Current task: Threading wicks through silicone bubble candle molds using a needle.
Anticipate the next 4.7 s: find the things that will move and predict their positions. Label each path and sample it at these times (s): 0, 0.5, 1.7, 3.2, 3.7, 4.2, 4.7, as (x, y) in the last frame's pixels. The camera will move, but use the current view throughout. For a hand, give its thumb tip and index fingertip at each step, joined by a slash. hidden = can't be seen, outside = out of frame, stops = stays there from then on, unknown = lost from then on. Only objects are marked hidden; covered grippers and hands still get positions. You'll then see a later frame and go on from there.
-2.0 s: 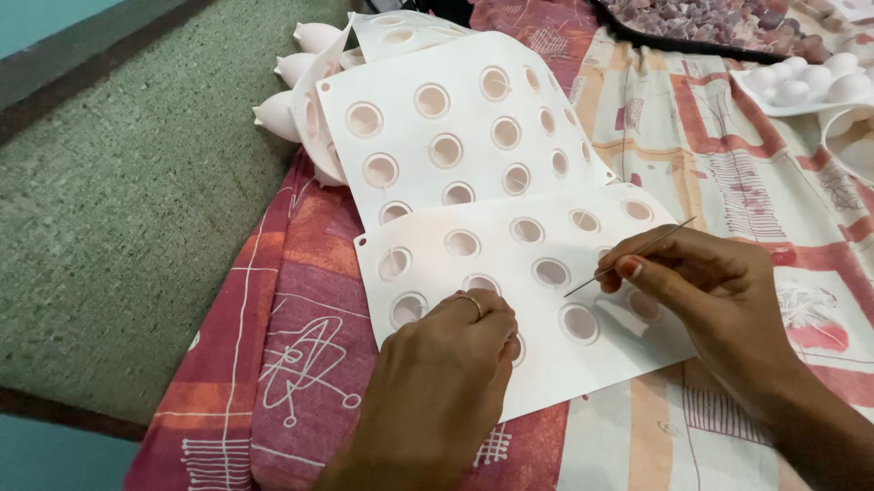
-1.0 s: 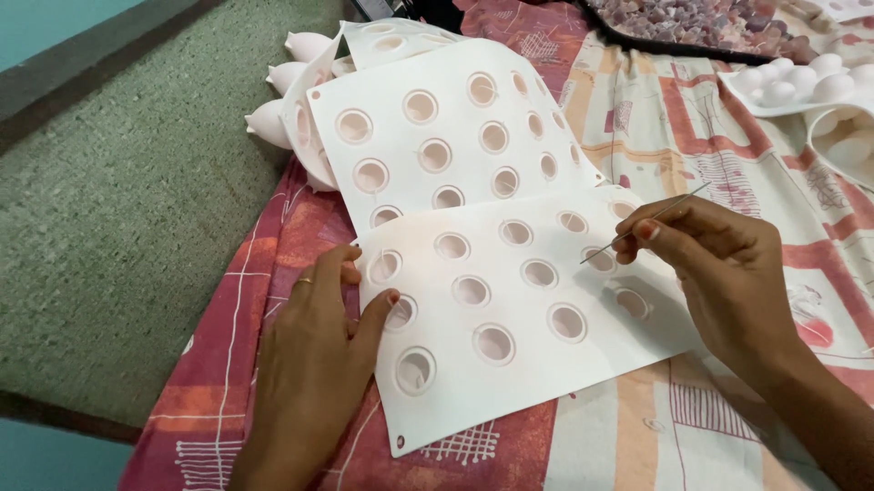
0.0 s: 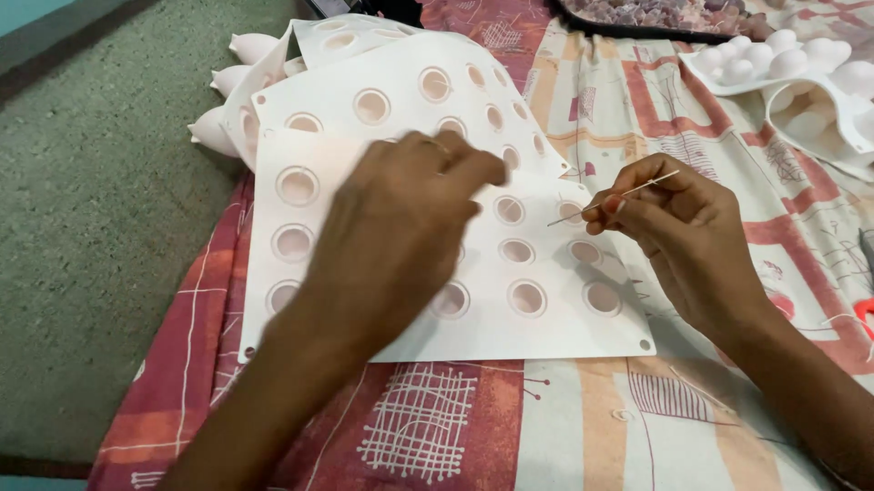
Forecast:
long metal needle: (613, 198) (555, 216) (521, 232) (529, 267) (527, 258) (527, 257) (513, 252)
short white cotton wick: hidden hidden (661, 315) (575, 258) (575, 259) (593, 280) (609, 266)
left hand: (473, 202)/(490, 179) (535, 212)/(545, 199) (535, 222)/(548, 237) (559, 282)/(551, 286) (557, 266)/(557, 267) (555, 257)/(556, 268) (542, 246)/(549, 243)
right hand: (618, 206)/(615, 197) (571, 246)/(565, 235) (673, 326)/(671, 314) (613, 272)/(582, 229) (608, 265)/(599, 257) (585, 271)/(566, 250) (603, 222)/(593, 241)

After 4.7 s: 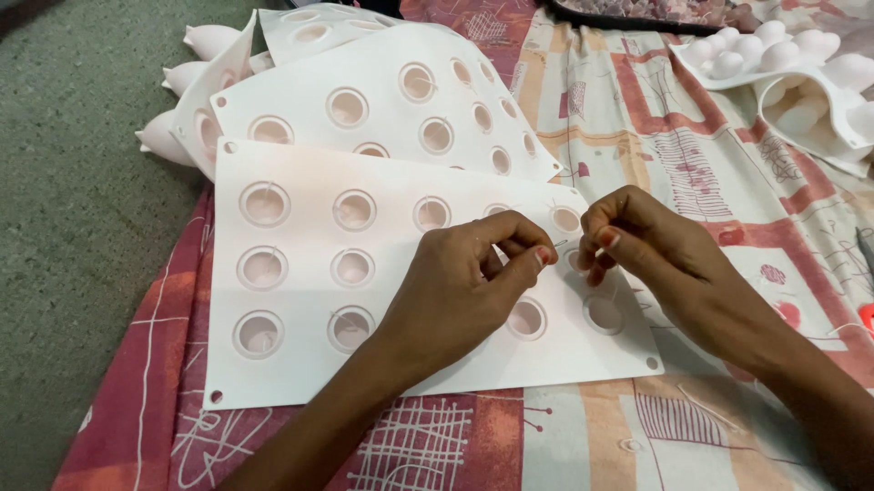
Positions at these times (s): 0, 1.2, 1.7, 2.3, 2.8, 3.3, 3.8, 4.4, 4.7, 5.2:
long metal needle: (508, 266) (521, 275) (524, 276) (524, 276) (523, 277) (523, 277) (531, 277) (570, 234) (590, 234) (613, 225)
short white cotton wick: (610, 280) (600, 291) (599, 293) (593, 291) (593, 291) (577, 279) (576, 277) (611, 273) (656, 243) (661, 256)
left hand: (539, 261)/(546, 256) (551, 275)/(558, 268) (551, 277)/(557, 271) (550, 279)/(557, 271) (552, 279)/(560, 270) (549, 278)/(556, 273) (548, 280)/(552, 277) (485, 208)/(485, 193) (414, 371)/(399, 300) (438, 356)/(443, 319)
right hand: (604, 233)/(593, 251) (591, 260)/(572, 245) (590, 265)/(571, 261) (586, 267)/(566, 266) (585, 270)/(566, 267) (583, 283)/(567, 264) (599, 265)/(584, 252) (635, 229)/(629, 230) (661, 212)/(663, 220) (699, 198)/(704, 200)

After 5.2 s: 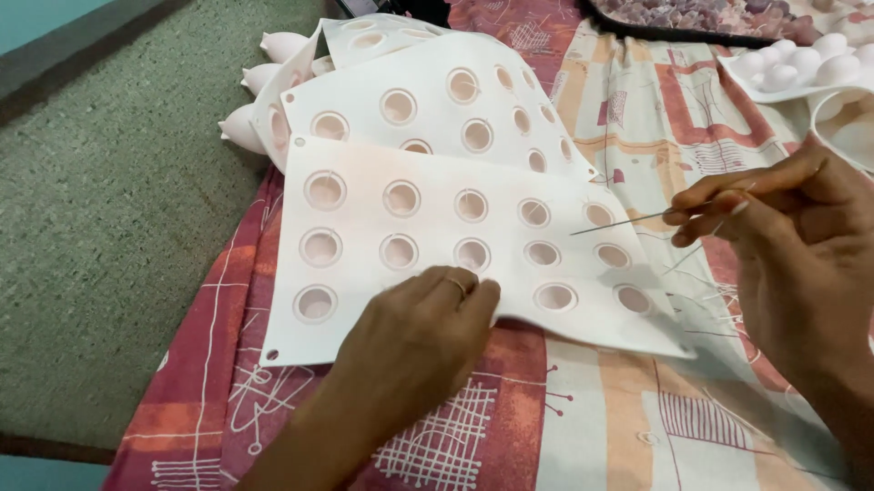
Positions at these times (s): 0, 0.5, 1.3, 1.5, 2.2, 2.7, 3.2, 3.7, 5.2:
white silicone bubble candle mold: (471, 255) (483, 240) (478, 234) (480, 234) (480, 243) (473, 245) (469, 248) (472, 256) (472, 256)
long metal needle: (647, 217) (581, 280) (560, 308) (550, 307) (506, 288) (471, 267) (478, 272) (500, 281) (581, 283)
short white cotton wick: (695, 248) (621, 338) (623, 359) (583, 361) (519, 336) (505, 348) (498, 324) (491, 298) (491, 308)
left hand: (469, 331)/(475, 297) (476, 239)/(471, 228) (472, 240)/(473, 228) (476, 240)/(475, 225) (476, 233)/(488, 240) (469, 275)/(485, 259) (477, 279)/(480, 277) (497, 290)/(505, 249) (488, 303)/(500, 296)
right hand: (738, 191)/(742, 194) (660, 322)/(645, 287) (633, 360)/(605, 340) (609, 372)/(589, 344) (554, 356)/(554, 331) (555, 363)/(526, 337) (571, 362)/(580, 328) (560, 343)/(549, 311) (600, 289)/(588, 273)

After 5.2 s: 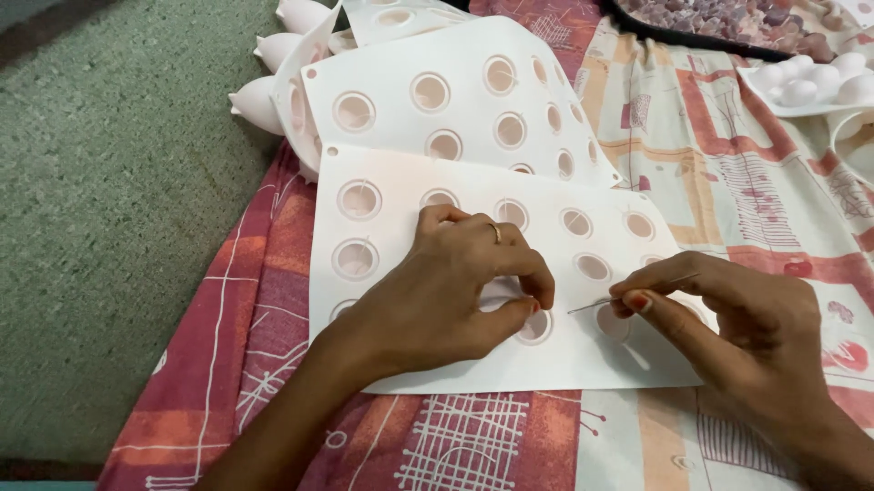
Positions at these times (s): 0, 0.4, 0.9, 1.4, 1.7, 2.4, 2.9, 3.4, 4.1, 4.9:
long metal needle: (623, 296) (623, 302) (618, 307) (619, 306) (620, 306) (620, 305) (638, 283) (640, 283) (641, 281) (599, 293)
left hand: (531, 314)/(543, 306) (531, 333)/(530, 326) (518, 308)/(502, 319) (512, 299)/(505, 315) (521, 297)/(507, 307) (523, 297)/(516, 294) (513, 300)/(521, 286) (513, 313)/(511, 304) (527, 290)/(520, 274) (556, 297)/(560, 281)
right hand: (645, 304)/(631, 286) (632, 309)/(619, 298) (623, 317)/(609, 300) (621, 318)/(609, 298) (623, 316)/(611, 296) (628, 314)/(613, 298) (650, 292)/(633, 280) (649, 293)/(634, 279) (655, 288)/(637, 280) (625, 318)/(613, 305)

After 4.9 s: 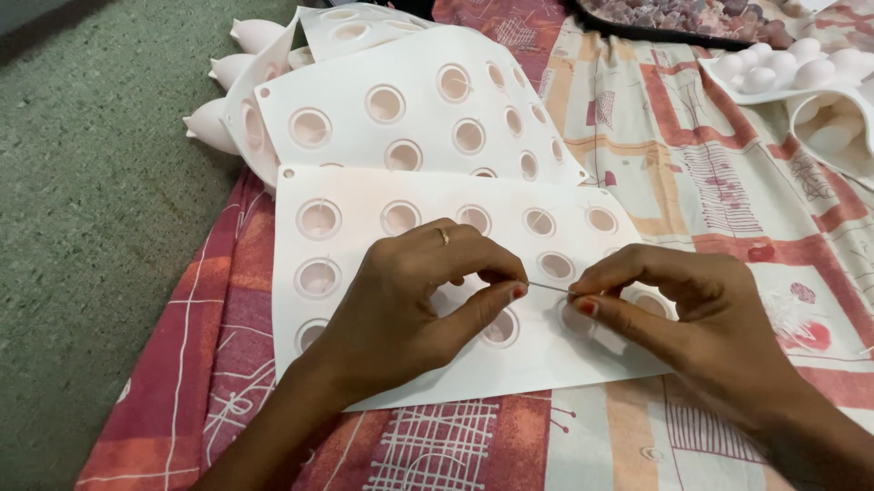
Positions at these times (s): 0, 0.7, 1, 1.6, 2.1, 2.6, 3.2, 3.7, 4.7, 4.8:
long metal needle: (560, 289) (539, 298) (513, 282) (497, 320) (490, 276) (509, 295) (580, 231) (571, 264) stops
short white cotton wick: hidden hidden hidden hidden (666, 274) (609, 312) (634, 310) (632, 298) (623, 296) (622, 295)
left hand: (512, 297)/(515, 281) (526, 302)/(538, 281) (508, 268)/(514, 273) (499, 246)/(503, 263) (505, 270)/(515, 276) (521, 300)/(532, 301) (594, 232)/(600, 235) (592, 259)/(592, 264) stops
right hand: (592, 312)/(580, 300) (579, 330)/(563, 319) (618, 305)/(605, 291) (685, 266)/(679, 264) (678, 244)/(670, 239) (618, 305)/(594, 290) (644, 280)/(633, 280) (635, 258)/(621, 274) (627, 267)/(616, 261) (626, 268)/(616, 262)

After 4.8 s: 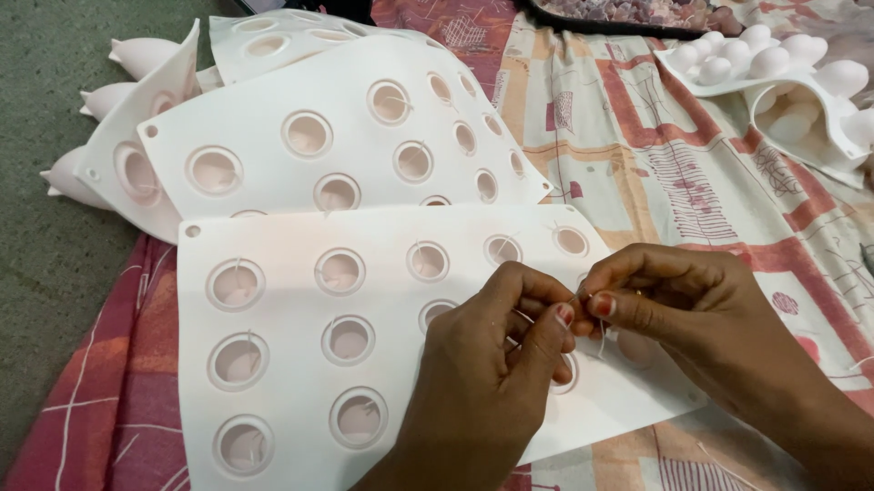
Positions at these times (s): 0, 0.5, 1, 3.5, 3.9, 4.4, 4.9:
long metal needle: (545, 315) (545, 320) (544, 325) (653, 296) (635, 310) (612, 311) (557, 308)
short white cotton wick: (602, 336) (600, 334) (601, 336) (718, 341) (691, 357) (650, 362) (580, 364)
left hand: (566, 313)/(570, 318) (567, 314)/(570, 323) (566, 314)/(570, 327) (486, 276)/(505, 267) (487, 278)/(503, 272) (486, 276)/(505, 269) (499, 253)/(515, 271)
right hand: (604, 305)/(593, 297) (599, 305)/(588, 297) (600, 306)/(582, 301) (762, 293)/(773, 271) (730, 302)/(743, 282) (683, 320)/(701, 302) (594, 336)/(588, 320)

